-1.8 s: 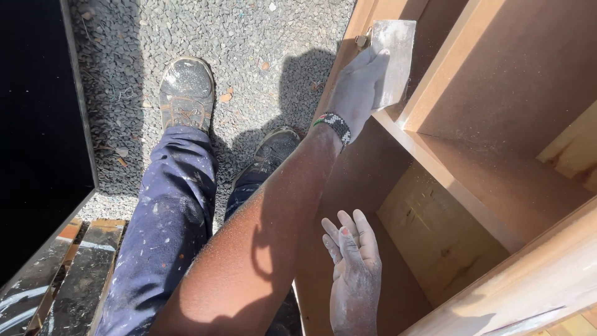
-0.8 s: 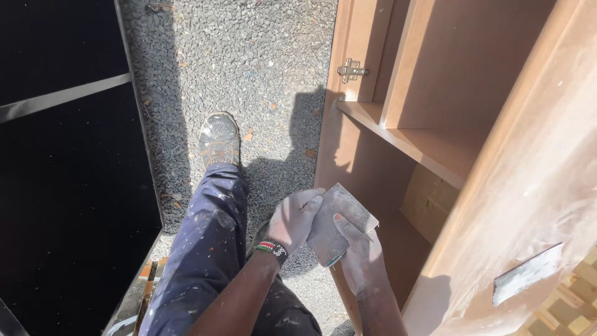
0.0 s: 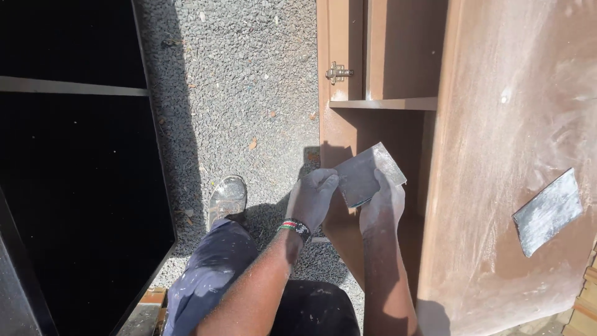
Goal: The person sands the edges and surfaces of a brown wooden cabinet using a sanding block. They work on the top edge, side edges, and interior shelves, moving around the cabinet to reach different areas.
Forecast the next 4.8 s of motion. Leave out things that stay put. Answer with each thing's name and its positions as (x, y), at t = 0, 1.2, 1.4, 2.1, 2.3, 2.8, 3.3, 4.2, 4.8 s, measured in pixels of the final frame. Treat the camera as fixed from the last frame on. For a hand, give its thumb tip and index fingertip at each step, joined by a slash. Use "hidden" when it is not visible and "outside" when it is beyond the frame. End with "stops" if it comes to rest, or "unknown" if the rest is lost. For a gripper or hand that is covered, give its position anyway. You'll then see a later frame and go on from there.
grey sandpaper sheet: (368, 174) (382, 115) (388, 111) (384, 108) (381, 107) (376, 106) (379, 103) (385, 97) (387, 103)
left hand: (339, 172)/(340, 169) (392, 88)/(369, 96) (392, 89)/(372, 98) (390, 94)/(384, 93) (390, 97)/(379, 97) (390, 98)/(377, 96) (391, 91)/(394, 104) (387, 92)/(374, 85) (395, 95)/(380, 90)
right hand: (373, 165)/(374, 165) (381, 123)/(388, 126) (379, 126)/(384, 132) (366, 115)/(358, 122) (369, 106)/(360, 113) (372, 116)/(366, 111) (369, 110)/(373, 120) (371, 103)/(379, 86) (370, 115)/(372, 114)

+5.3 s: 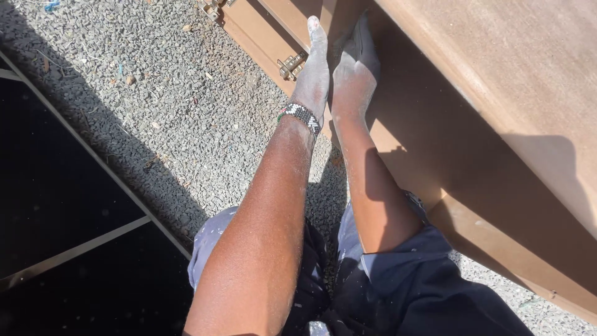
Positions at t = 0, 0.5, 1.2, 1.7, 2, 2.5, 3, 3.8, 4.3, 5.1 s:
grey sandpaper sheet: (353, 39) (355, 40) (359, 40) (349, 46) (348, 44) (344, 39) (352, 44) (354, 39) (356, 41) (346, 54)
left hand: (310, 14)/(321, 29) (312, 15)/(316, 29) (312, 14)/(319, 25) (310, 20)/(312, 17) (310, 20)/(326, 15) (307, 17)/(345, 22) (312, 20)/(354, 21) (318, 19)/(355, 34) (297, 30)/(325, 12) (312, 26)/(341, 48)
right hand: (344, 58)/(347, 30) (346, 54)/(348, 38) (343, 48)/(347, 43) (341, 63)/(337, 55) (342, 47)/(345, 33) (335, 54)/(340, 38) (346, 50)/(350, 35) (347, 54)/(347, 75) (353, 55)/(350, 70) (334, 60)/(330, 69)

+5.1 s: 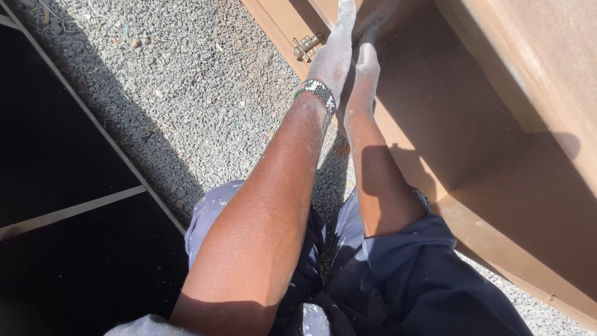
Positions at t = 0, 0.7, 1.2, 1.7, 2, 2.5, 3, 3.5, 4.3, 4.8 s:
grey sandpaper sheet: (368, 35) (373, 30) outside outside outside outside outside outside outside outside
left hand: outside/(365, 27) (338, 16)/(350, 49) (342, 24)/(346, 47) outside outside outside outside outside outside outside
right hand: (354, 41)/(349, 51) (360, 60)/(371, 65) (356, 34)/outside (316, 74)/(334, 81) outside outside outside outside outside outside

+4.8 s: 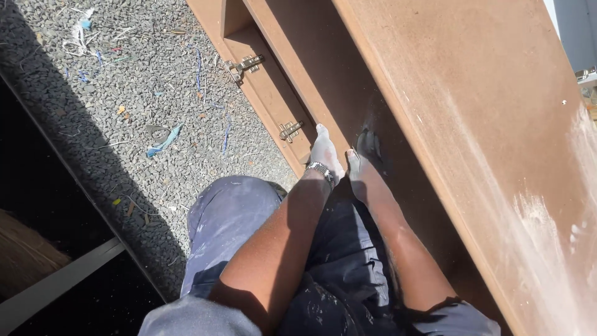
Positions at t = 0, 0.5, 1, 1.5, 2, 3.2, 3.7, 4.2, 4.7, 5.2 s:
grey sandpaper sheet: (368, 149) (369, 144) (371, 153) (368, 149) (367, 169) (369, 123) (376, 143) (382, 128) (382, 123) (376, 174)
left hand: (324, 128)/(325, 147) (324, 126)/(333, 147) (324, 122)/(328, 148) (323, 125)/(325, 151) (322, 125)/(322, 148) (324, 122)/(330, 147) (331, 121)/(341, 147) (346, 143)/(345, 153) (338, 131)/(343, 155) (329, 122)/(341, 151)
right hand: (345, 155)/(357, 141) (349, 146)/(364, 129) (353, 158)/(362, 142) (348, 152)/(359, 136) (339, 181)/(356, 157) (352, 128)/(365, 103) (373, 125)/(395, 110) (386, 111)/(406, 101) (381, 110)/(401, 96) (369, 150)/(385, 131)

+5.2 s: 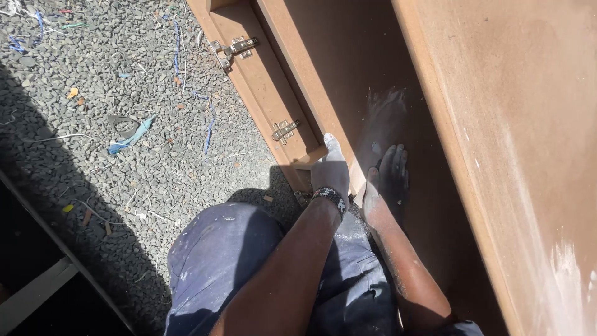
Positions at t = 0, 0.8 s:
right hand: (370, 157)/(389, 136) (369, 186)/(375, 168)

